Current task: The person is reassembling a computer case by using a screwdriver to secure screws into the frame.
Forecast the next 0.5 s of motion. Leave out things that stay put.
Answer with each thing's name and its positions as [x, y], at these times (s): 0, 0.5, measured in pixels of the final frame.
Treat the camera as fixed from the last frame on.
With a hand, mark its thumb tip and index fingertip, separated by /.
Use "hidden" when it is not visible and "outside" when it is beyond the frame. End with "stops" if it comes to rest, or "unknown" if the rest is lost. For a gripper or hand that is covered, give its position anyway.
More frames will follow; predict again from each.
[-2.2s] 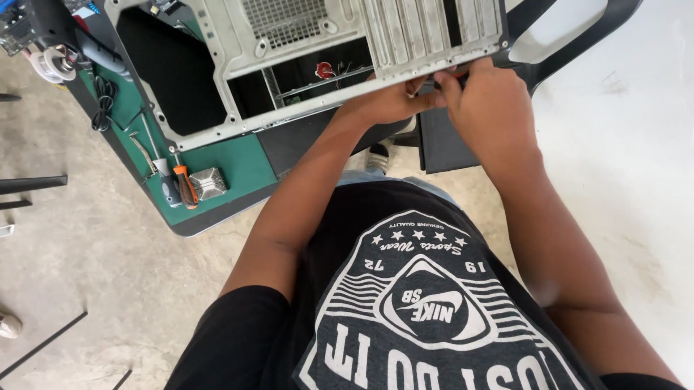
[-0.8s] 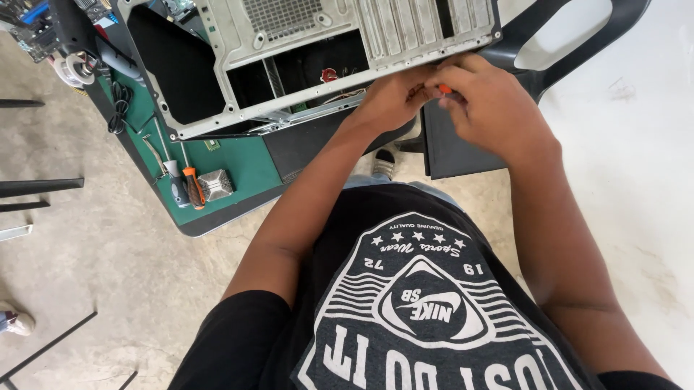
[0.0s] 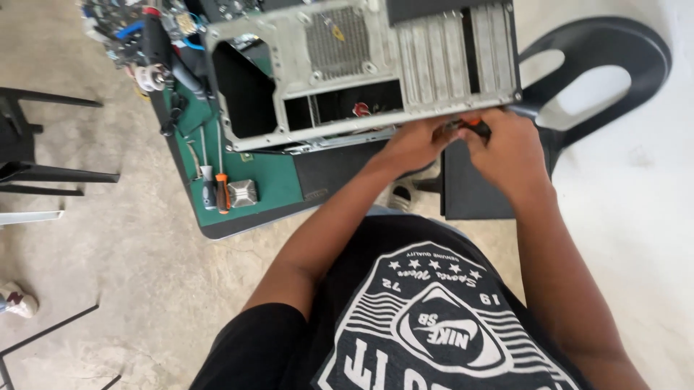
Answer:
long orange and black screwdriver: [472, 125] [473, 143]
left hand: [456, 131]/[464, 115] [401, 317]/[405, 297]
right hand: [462, 132]/[465, 120] [470, 157]/[479, 137]

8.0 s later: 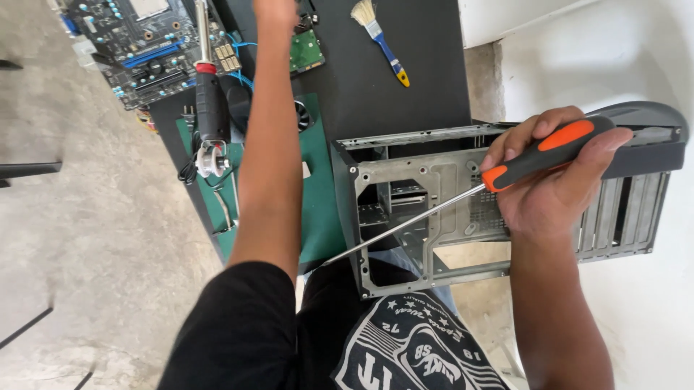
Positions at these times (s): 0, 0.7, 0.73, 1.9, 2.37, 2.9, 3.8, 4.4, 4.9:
gray metal computer case: [488, 211] [488, 211] [488, 211] [488, 211] [488, 211] [488, 211] [478, 152] [504, 205] [481, 213]
long orange and black screwdriver: [493, 181] [616, 320] [622, 329] [555, 333] [610, 322] [665, 313] outside outside [670, 296]
right hand: [620, 142]/[535, 138] outside/[670, 269] outside/[674, 273] [569, 346]/[562, 323] [615, 341]/[615, 316] [636, 313]/[630, 319] [642, 164]/[679, 159] [626, 294]/[672, 302] [647, 307]/[616, 297]

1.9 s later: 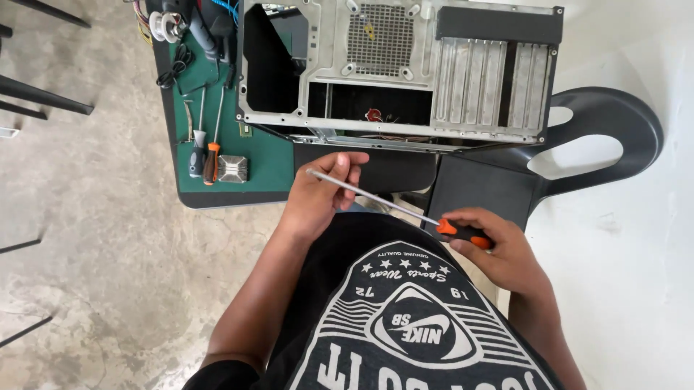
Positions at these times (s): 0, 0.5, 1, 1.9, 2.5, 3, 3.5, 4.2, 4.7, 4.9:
gray metal computer case: [396, 78] [396, 78] [396, 78] [409, 71] [409, 95] [394, 111] [341, 117] [369, 105] [398, 119] [396, 122]
long orange and black screwdriver: [442, 226] [488, 203] [531, 177] [578, 28] [572, 164] [529, 146] [445, 91] [445, 129] [448, 183] [448, 184]
left hand: [343, 154]/[362, 160] [310, 161]/[328, 152] [278, 158]/[284, 144] [289, 132]/[313, 136] [382, 126]/[347, 120] [346, 143]/[339, 120] [285, 114]/[289, 103] [330, 0]/[315, 15] [401, 42]/[366, 56] unknown
right hand: [454, 243]/[449, 216] [491, 224]/[493, 195] [506, 181]/[502, 191] [532, 52]/[565, 44] [507, 177]/[553, 187] [501, 151]/[488, 165] [404, 110]/[428, 122] [399, 147]/[421, 160] [411, 194]/[434, 206] [415, 200]/[430, 210]

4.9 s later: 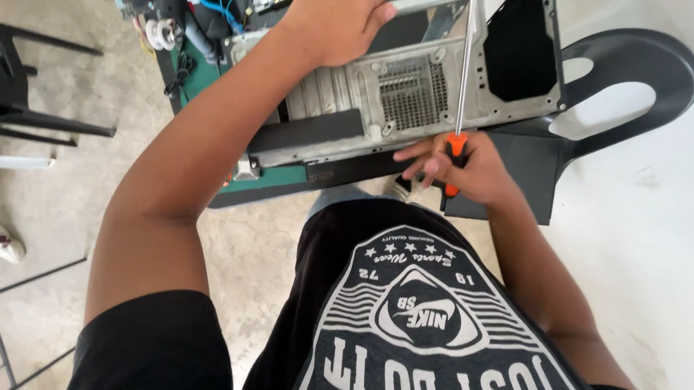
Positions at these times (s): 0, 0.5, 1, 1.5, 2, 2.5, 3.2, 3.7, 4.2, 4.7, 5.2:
gray metal computer case: [399, 91] [395, 105] stops
long orange and black screwdriver: [457, 142] [457, 197] [363, 236] [337, 248] [345, 240] [356, 233] [367, 214] [353, 202] [347, 203] [328, 193] [299, 187]
right hand: [424, 164]/[441, 173] [428, 217]/[453, 220] [352, 249]/[372, 248] [336, 262]/[337, 245] [345, 252]/[346, 232] [356, 243]/[357, 229] [375, 228]/[371, 208] [363, 217]/[356, 199] [358, 220]/[351, 202] [341, 208]/[334, 197] [294, 191]/[299, 187]

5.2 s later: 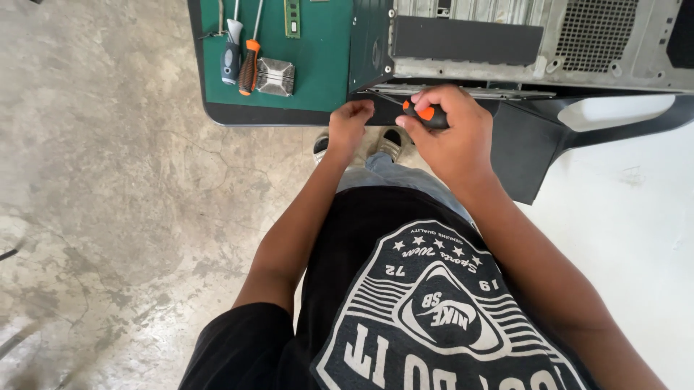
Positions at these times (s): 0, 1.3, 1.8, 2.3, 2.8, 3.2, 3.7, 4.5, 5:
long orange and black screwdriver: [414, 109] [402, 101] [400, 88] [399, 90] [395, 88] [403, 94] [392, 83] [391, 74] [390, 80]
left hand: [371, 107]/[372, 104] [424, 116]/[400, 91] [417, 110]/[387, 78] [397, 100]/[406, 75] [416, 94]/[390, 79] [429, 103]/[406, 79] [401, 88]/[392, 72] [399, 83]/[381, 69] [415, 87]/[389, 76]
right hand: [402, 114]/[419, 108] [386, 100]/[388, 100] [385, 100]/[391, 83] [393, 97]/[395, 91] [390, 100]/[388, 77] [401, 96]/[387, 73] [395, 90]/[394, 72] [391, 91]/[386, 62] [382, 107]/[380, 74]

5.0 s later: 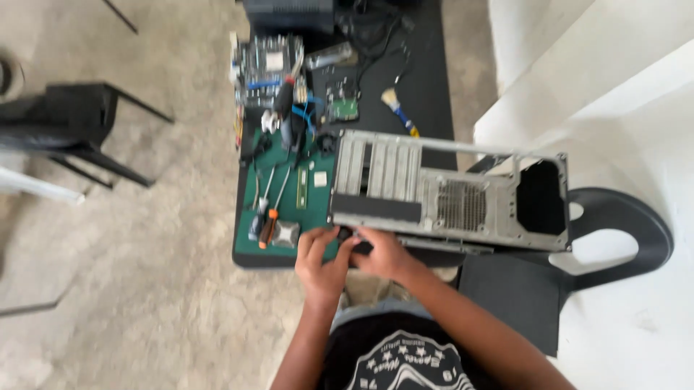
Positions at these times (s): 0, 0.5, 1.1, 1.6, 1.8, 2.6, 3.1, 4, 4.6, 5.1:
long orange and black screwdriver: [345, 234] [345, 228] [342, 226] [340, 229] [348, 227] [345, 227] [346, 224] [347, 219] [346, 219] [357, 221]
left hand: [356, 237]/[337, 231] [344, 239]/[338, 226] [341, 232]/[338, 232] [353, 235]/[336, 229] [348, 232]/[343, 226] [338, 231]/[338, 225] [349, 230]/[337, 225] [349, 226]/[334, 222] [348, 222]/[336, 218] [315, 249]/[325, 239]
right hand: [346, 252]/[343, 230] [345, 237]/[352, 227] [343, 238]/[338, 231] [344, 233]/[341, 218] [343, 238]/[342, 225] [343, 233]/[339, 221] [343, 241]/[349, 223] [349, 225]/[358, 228] [347, 224]/[358, 223] [353, 223]/[364, 215]

